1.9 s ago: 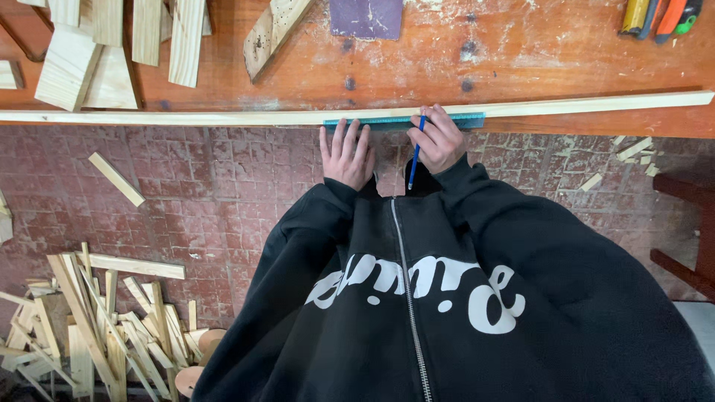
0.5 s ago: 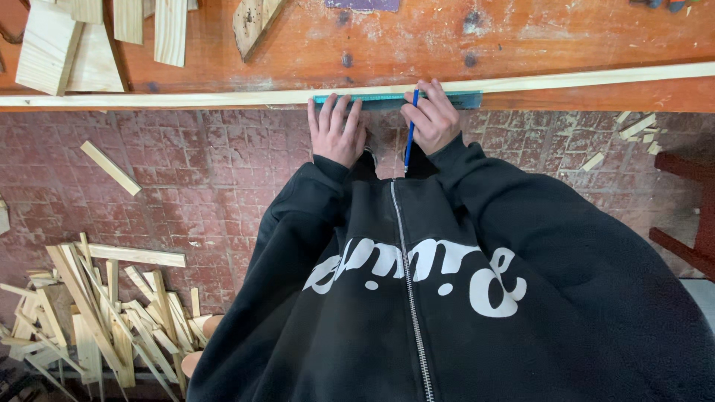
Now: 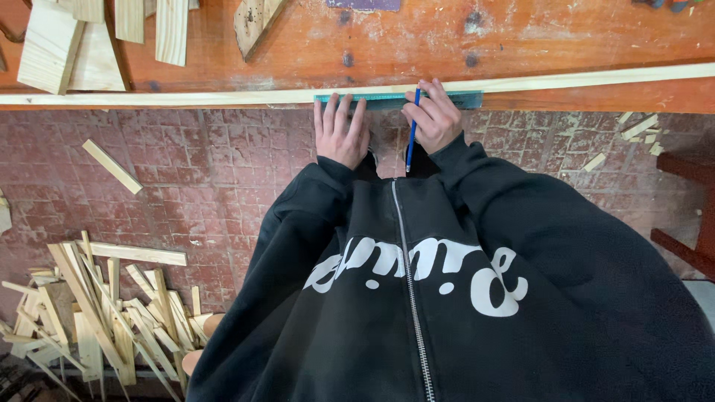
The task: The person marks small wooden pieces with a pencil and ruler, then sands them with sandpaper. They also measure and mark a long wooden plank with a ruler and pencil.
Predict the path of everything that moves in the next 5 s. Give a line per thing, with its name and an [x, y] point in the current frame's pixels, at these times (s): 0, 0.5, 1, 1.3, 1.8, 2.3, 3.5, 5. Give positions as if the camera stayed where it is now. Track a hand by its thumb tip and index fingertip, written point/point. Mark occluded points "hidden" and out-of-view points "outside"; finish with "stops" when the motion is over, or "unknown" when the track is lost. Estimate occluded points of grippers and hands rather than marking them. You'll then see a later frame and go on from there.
blue pencil: [412, 131] [412, 130] [413, 130] [412, 130] [413, 130] [414, 130] [400, 67] [352, 78]
right hand: [399, 107]/[403, 106] [398, 109]/[402, 106] [399, 109]/[403, 106] [398, 108]/[402, 105] [398, 108]/[403, 107] [399, 108]/[403, 106] [370, 45]/[345, 60] [327, 91]/[326, 85]

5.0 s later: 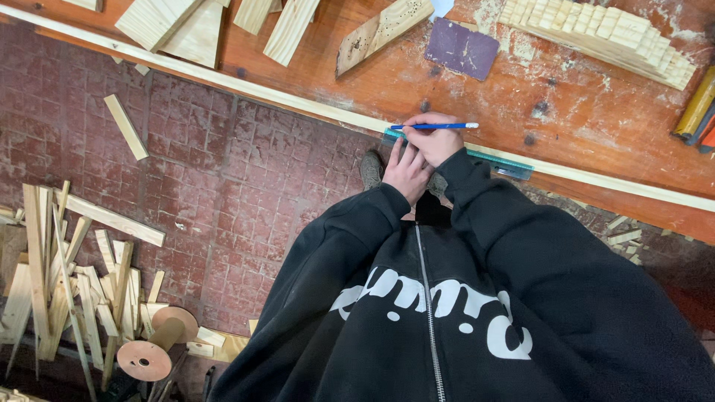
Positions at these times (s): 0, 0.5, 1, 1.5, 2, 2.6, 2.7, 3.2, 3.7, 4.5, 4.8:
teal plastic ruler: [469, 155] [470, 156] [455, 152] [452, 154] [456, 155] [467, 103] [467, 104] [466, 111] stops
blue pencil: [433, 126] [440, 123] [505, 145] [493, 179] [499, 178] [511, 128] [511, 124] [522, 111] [499, 151] [432, 147] [437, 144]
long thin wooden plank: [366, 122] [366, 122] [366, 122] [366, 122] [366, 122] [384, 129] [385, 129] [388, 130] [388, 130] [381, 128] [382, 128]
left hand: [429, 165]/[435, 154] [430, 165]/[437, 153] [430, 166]/[442, 153] [431, 167]/[437, 155] [425, 158]/[430, 136] [382, 143]/[362, 117] [381, 143]/[363, 116] [377, 145]/[363, 116] [375, 137]/[372, 118] [382, 129]/[380, 121] [381, 130]/[380, 121]
right hand: [406, 130]/[408, 125] [410, 124]/[411, 117] [485, 127]/[486, 123] [473, 174]/[478, 164] [490, 167]/[487, 163] [504, 114]/[502, 112] [500, 113]/[500, 110] [520, 109]/[525, 97] [477, 129]/[477, 129] [412, 139]/[415, 136] [413, 139]/[414, 135]

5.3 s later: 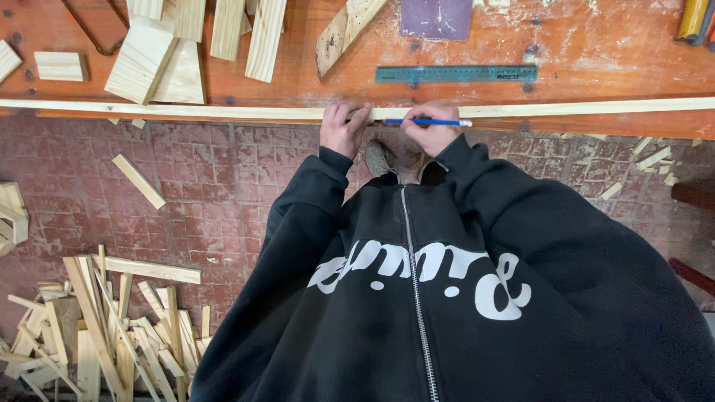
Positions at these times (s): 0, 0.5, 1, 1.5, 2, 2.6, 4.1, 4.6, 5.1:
blue pencil: [428, 122] [426, 120] [431, 115] [430, 113] [428, 115] [429, 115] [431, 111] [431, 111] [518, 93]
right hand: [402, 120]/[405, 116] [403, 119]/[407, 115] [404, 117]/[406, 114] [407, 113]/[407, 107] [407, 113]/[407, 108] [404, 116]/[407, 111] [409, 114]/[411, 110] [410, 111]/[412, 107] [500, 77]/[497, 71]

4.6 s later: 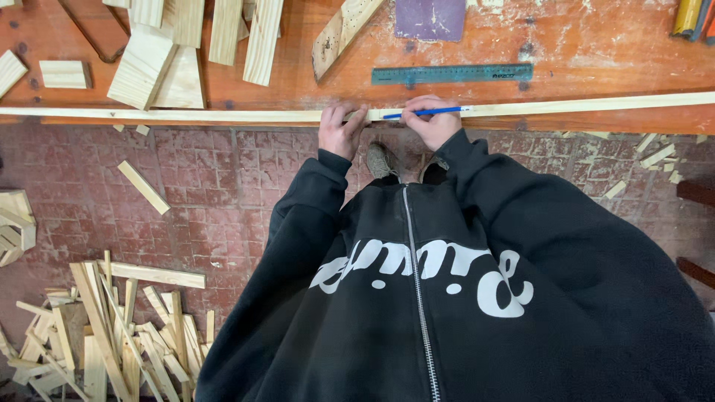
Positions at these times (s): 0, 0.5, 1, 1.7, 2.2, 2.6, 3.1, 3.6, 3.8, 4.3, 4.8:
teal plastic ruler: [451, 74] [451, 74] [451, 74] [451, 74] [451, 74] [451, 74] [454, 78] [438, 91] [444, 88] [455, 85] [513, 47]
blue pencil: [426, 112] [511, 92] [596, 122] [707, 85] [603, 108] [592, 92] [551, 47] [463, 63] [460, 62] [466, 47] [513, 27]
long thin wooden plank: [372, 115] [372, 115] [388, 117] [410, 120] [417, 118] [373, 126] stops
left hand: [370, 117]/[366, 108] [369, 117]/[368, 108] [394, 124]/[392, 111] [528, 125]/[537, 110] [580, 124]/[595, 89] [557, 122]/[557, 88] [454, 78]/[439, 55] [422, 83]/[393, 72] [427, 93]/[414, 77] [427, 85]/[421, 73] [492, 50]/[481, 34]
right hand: [404, 113]/[406, 109] [492, 76]/[489, 71] [576, 100]/[576, 100] [674, 97]/[654, 113] [598, 126]/[580, 140] [591, 118]/[574, 131] [551, 67]/[554, 56] [476, 93]/[485, 74] [476, 88]/[484, 70] [484, 77]/[488, 56] [523, 44]/[530, 43]

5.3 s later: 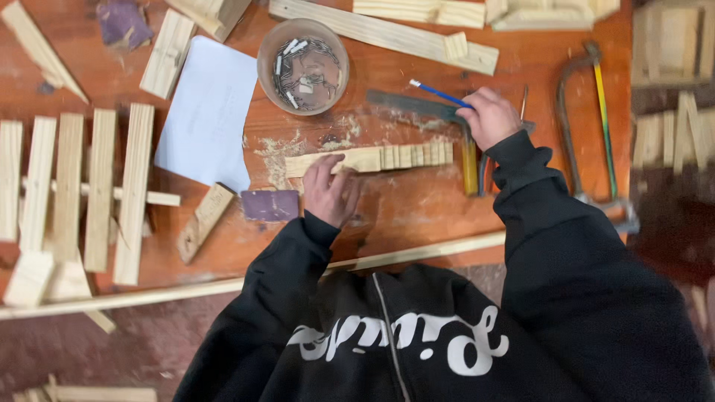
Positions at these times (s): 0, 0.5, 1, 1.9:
teal plastic ruler: [436, 109] [402, 81] [414, 81] hidden
blue pencil: [442, 95] [402, 71] [417, 70] hidden
long thin wooden plank: [237, 285] [237, 285] [237, 285] [220, 349]
left hand: [357, 179]/[350, 173] [400, 202]/[393, 202] [412, 208]/[407, 205] [310, 291]/[302, 286]
right hand: [456, 114]/[459, 108] [417, 80]/[414, 70] [457, 101]/[456, 97] [352, 282]/[346, 263]

